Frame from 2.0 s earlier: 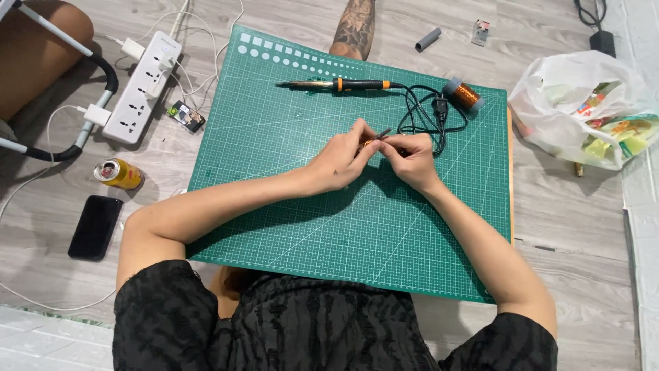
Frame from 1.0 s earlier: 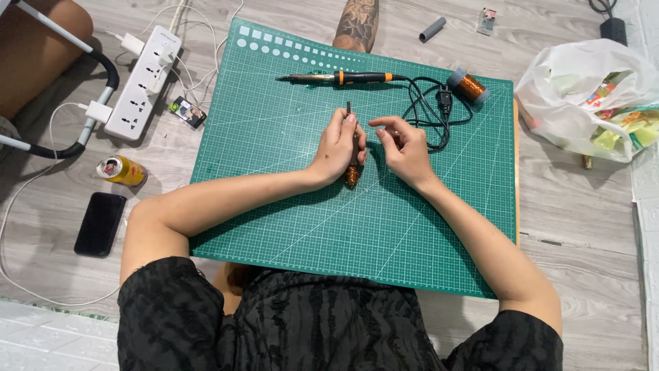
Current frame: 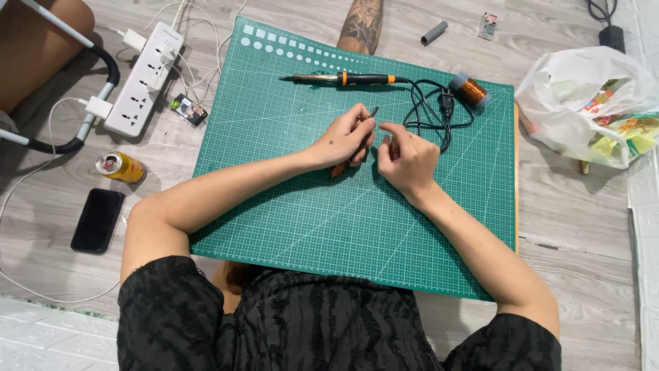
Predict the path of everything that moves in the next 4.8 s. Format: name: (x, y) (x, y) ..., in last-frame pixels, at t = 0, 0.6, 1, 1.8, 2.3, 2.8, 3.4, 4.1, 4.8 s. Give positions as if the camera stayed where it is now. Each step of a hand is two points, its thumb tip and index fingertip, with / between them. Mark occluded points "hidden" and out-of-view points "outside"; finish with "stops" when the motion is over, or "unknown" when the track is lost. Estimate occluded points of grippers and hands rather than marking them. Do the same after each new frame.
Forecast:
left hand: (369, 118)/(370, 126) (371, 122)/(373, 128) (372, 122)/(374, 130) (374, 141)/(381, 124) (371, 142)/(375, 119) (369, 122)/(373, 114) (367, 142)/(365, 128) (375, 136)/(379, 130) (379, 141)/(383, 130)
right hand: (392, 138)/(380, 127) (378, 132)/(375, 129) (384, 134)/(373, 131) stops

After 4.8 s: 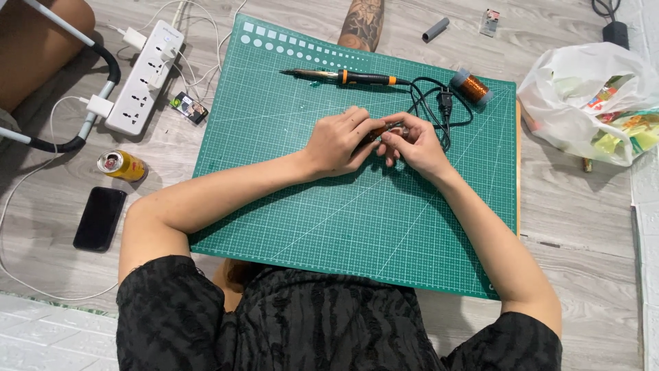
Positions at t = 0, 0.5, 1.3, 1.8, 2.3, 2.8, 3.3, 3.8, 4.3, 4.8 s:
screwdriver wrapped in copper wire: (366, 138) (365, 136) (360, 139) (357, 156) (355, 147) (355, 145) (354, 144) (352, 142) (352, 140) (356, 144)
left hand: (378, 138)/(383, 126) (380, 135)/(387, 119) (380, 142)/(374, 135) (374, 139)/(371, 151) (368, 122)/(369, 138) (367, 118)/(367, 139) (368, 119)/(369, 137) (365, 116)/(366, 136) (365, 115)/(366, 134) (372, 125)/(367, 142)
right hand: (385, 133)/(379, 123) (388, 132)/(381, 119) (378, 143)/(371, 130) (378, 147)/(372, 145) (376, 138)/(371, 132) (387, 131)/(372, 126) (397, 129)/(380, 127) (410, 131)/(392, 130) (410, 133)/(395, 130) (377, 134)/(374, 131)

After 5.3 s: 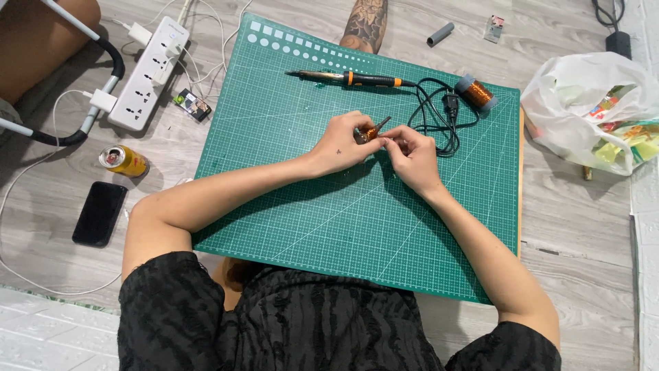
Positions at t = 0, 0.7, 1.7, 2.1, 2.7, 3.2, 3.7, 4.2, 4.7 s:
screwdriver wrapped in copper wire: (360, 140) (361, 145) (366, 142) (367, 136) stops
left hand: (378, 137)/(373, 136) (376, 132)/(369, 117) (368, 150)/(374, 128) (374, 146)/(380, 126) (374, 135)/(385, 111) (376, 142)/(391, 118) (374, 135)/(393, 116) (373, 135)/(394, 120) (374, 135)/(391, 122)
right hand: (386, 139)/(380, 137) (384, 138)/(380, 122) (387, 138)/(383, 125) (388, 133)/(382, 120) (395, 129)/(386, 120) (396, 126)/(392, 119) (397, 127)/(389, 116) (394, 130)/(389, 121) (393, 132)/(387, 116)

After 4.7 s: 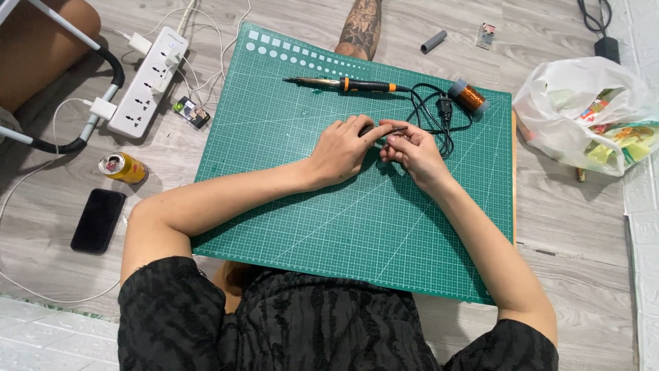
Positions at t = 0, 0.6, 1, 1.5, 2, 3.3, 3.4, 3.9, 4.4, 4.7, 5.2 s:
right hand: (390, 137)/(384, 121) (419, 130)/(407, 102) (405, 133)/(399, 104) (383, 135)/(386, 117) (393, 130)/(388, 114) stops

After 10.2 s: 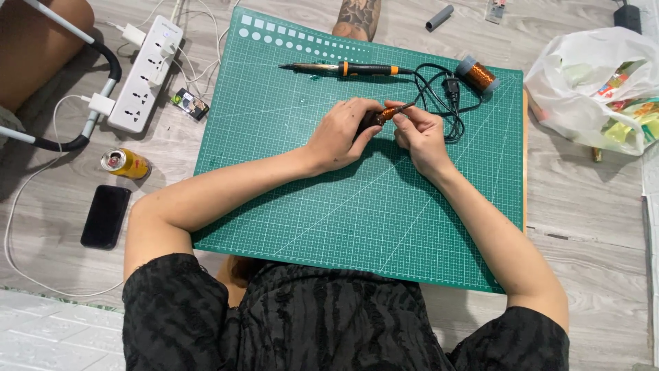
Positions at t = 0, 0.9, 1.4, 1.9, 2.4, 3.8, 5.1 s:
screwdriver wrapped in copper wire: (375, 120) (373, 121) (373, 121) (374, 120) (375, 120) (372, 122) (361, 121)
left hand: (378, 126)/(383, 108) (377, 125)/(387, 105) (379, 125)/(387, 106) (379, 126)/(386, 106) (379, 125)/(386, 107) (388, 135)/(389, 107) (377, 118)/(381, 117)
right hand: (396, 114)/(389, 99) (395, 120)/(386, 102) (394, 120)/(385, 99) (393, 118)/(388, 101) (394, 119)/(390, 100) (391, 124)/(388, 108) (391, 129)/(388, 147)

